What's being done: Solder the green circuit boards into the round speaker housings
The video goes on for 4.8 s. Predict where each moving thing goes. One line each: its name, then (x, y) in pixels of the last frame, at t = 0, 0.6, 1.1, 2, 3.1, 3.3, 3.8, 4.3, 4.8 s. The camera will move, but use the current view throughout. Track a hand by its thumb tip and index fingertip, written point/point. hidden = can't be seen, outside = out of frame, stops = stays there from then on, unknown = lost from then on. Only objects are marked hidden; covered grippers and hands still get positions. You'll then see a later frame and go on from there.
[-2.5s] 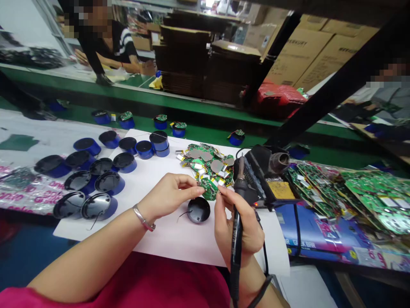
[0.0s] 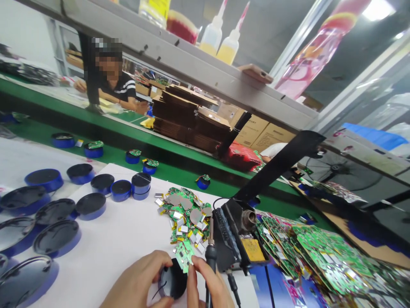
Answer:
black soldering iron: (210, 278) (218, 299) outside outside outside outside outside outside outside
green circuit board: (184, 255) (189, 258) (177, 274) (183, 271) (183, 279) stops
left hand: (164, 299)/(175, 271) (168, 281)/(173, 283) (169, 284)/(165, 265) (181, 286)/(184, 288) (177, 287)/(179, 301) (178, 285)/(179, 298) (176, 282)/(176, 294) (177, 284)/(177, 296) (176, 286)/(177, 297)
right hand: (194, 272)/(197, 261) (197, 274)/(204, 268) (186, 294)/(189, 284) (188, 292)/(196, 279) outside outside outside outside outside

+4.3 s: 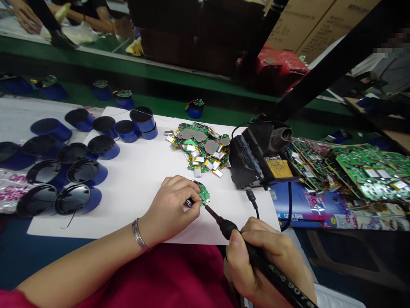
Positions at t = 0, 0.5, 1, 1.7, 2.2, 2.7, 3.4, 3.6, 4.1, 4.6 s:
black soldering iron: (255, 257) (248, 261) (272, 254) (230, 233) (221, 239) (252, 228) (271, 218) (268, 214) (262, 218) (261, 219)
left hand: (197, 198)/(198, 205) (196, 200)/(199, 206) (196, 200)/(198, 206) (197, 199)/(198, 205) (189, 198)/(191, 206) stops
right hand: (232, 230)/(238, 258) (226, 233)/(230, 254) (254, 235)/(249, 229) (211, 207)/(209, 200) (203, 214)/(206, 206) (229, 206)/(238, 191) (226, 204)/(237, 209) (225, 202)/(237, 207) (222, 206)/(231, 212) (224, 206)/(235, 213)

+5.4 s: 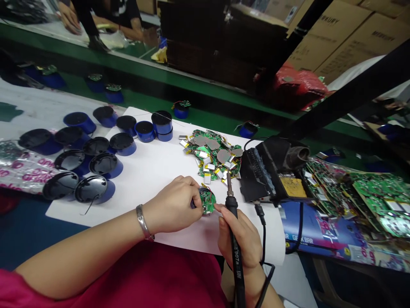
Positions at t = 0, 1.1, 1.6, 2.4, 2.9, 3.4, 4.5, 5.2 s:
black soldering iron: (236, 246) (234, 220) (236, 217) (239, 236) (266, 255) (275, 244) (233, 229) (225, 246)
round blue speaker housing: (204, 201) (214, 109) (202, 100) stops
green circuit board: (207, 201) (217, 104) (204, 94) stops
round blue speaker housing: (94, 190) (94, 190) (94, 190) (172, 198) (195, 205) stops
green circuit board: hidden hidden hidden hidden hidden (215, 153) (206, 183) (201, 202)
left hand: (202, 208)/(201, 212) (215, 113)/(212, 107) (178, 128)/(173, 119) (163, 206)/(173, 195) (234, 165)/(226, 154) (218, 151)/(222, 154) (203, 181)/(200, 171) (193, 209)/(199, 209)
right hand: (221, 218)/(219, 207) (224, 209)/(227, 201) (223, 212)/(224, 200) (223, 218)/(226, 208) (245, 226)/(249, 217) (252, 208)/(258, 196) (215, 196)/(219, 188) (210, 216)/(211, 206)

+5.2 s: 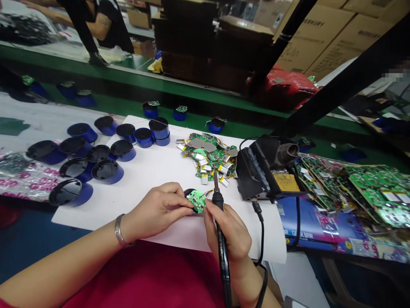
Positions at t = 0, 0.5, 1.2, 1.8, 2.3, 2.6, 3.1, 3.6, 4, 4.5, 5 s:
black soldering iron: (222, 241) (226, 237) (237, 234) (236, 236) (292, 243) (280, 250) (269, 246) (258, 250) (250, 256) (251, 257) (233, 267)
left hand: (190, 208)/(196, 209) (199, 204)/(204, 207) (200, 204)/(204, 208) (198, 203)/(199, 209) (192, 206)/(195, 213) stops
right hand: (207, 214)/(207, 203) (206, 212)/(208, 200) (210, 206)/(212, 195) (210, 210)/(214, 197) (257, 218)/(257, 217) (240, 226)/(248, 229) (234, 223)/(241, 231) (231, 225)/(238, 235) (226, 235)/(235, 243) (228, 235)/(236, 243) (219, 243)/(223, 256)

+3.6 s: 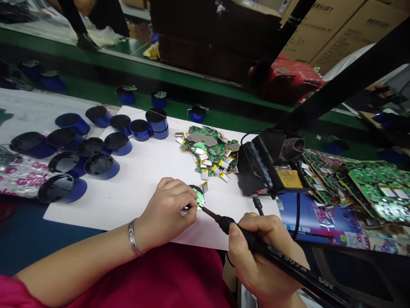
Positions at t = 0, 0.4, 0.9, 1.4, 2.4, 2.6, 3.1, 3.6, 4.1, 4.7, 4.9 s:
black soldering iron: (264, 251) (255, 257) (256, 257) (237, 268) (221, 236) (220, 238) (236, 237) (276, 213) (271, 212) (273, 216) (273, 221)
right hand: (234, 224)/(242, 235) (229, 234)/(239, 243) (231, 234)/(240, 243) (222, 243)/(226, 257) (206, 211)/(201, 201) (205, 212)/(203, 204) (217, 208)/(224, 193) (233, 202)/(241, 206) (228, 203)/(238, 209) (229, 208)/(242, 212) (227, 210)/(240, 215)

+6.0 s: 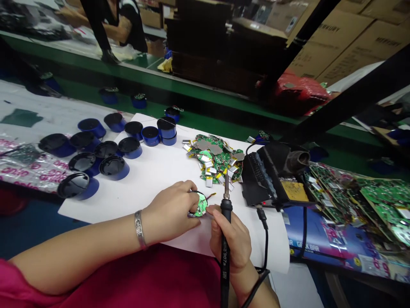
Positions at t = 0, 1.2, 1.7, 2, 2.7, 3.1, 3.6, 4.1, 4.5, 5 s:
black soldering iron: (225, 248) (230, 229) (245, 159) (228, 159) (223, 158) (221, 157) (223, 157) (264, 188) (288, 213) (287, 215)
round blue speaker housing: (197, 204) (199, 115) (187, 111) stops
green circuit board: (199, 204) (202, 108) (187, 105) stops
round blue speaker housing: (77, 187) (77, 187) (77, 187) (77, 187) (77, 187) (77, 187) (73, 186) (172, 201) (189, 206) (189, 206)
left hand: (197, 217)/(192, 216) (202, 107)/(197, 109) (136, 138)/(131, 147) (100, 158)/(100, 160) (99, 156)/(98, 163) (87, 159)/(85, 163) (89, 187)/(63, 171) (172, 216)/(177, 189) (214, 157)/(212, 151) (207, 144)/(208, 148)
right hand: (215, 222)/(213, 211) (220, 215)/(231, 202) (222, 139)/(221, 138) (213, 143)/(211, 145) (210, 143)/(209, 144) (207, 142)/(206, 143) (210, 141)/(212, 138) (240, 164)/(244, 160) (265, 186)/(269, 175) (265, 186)/(264, 174)

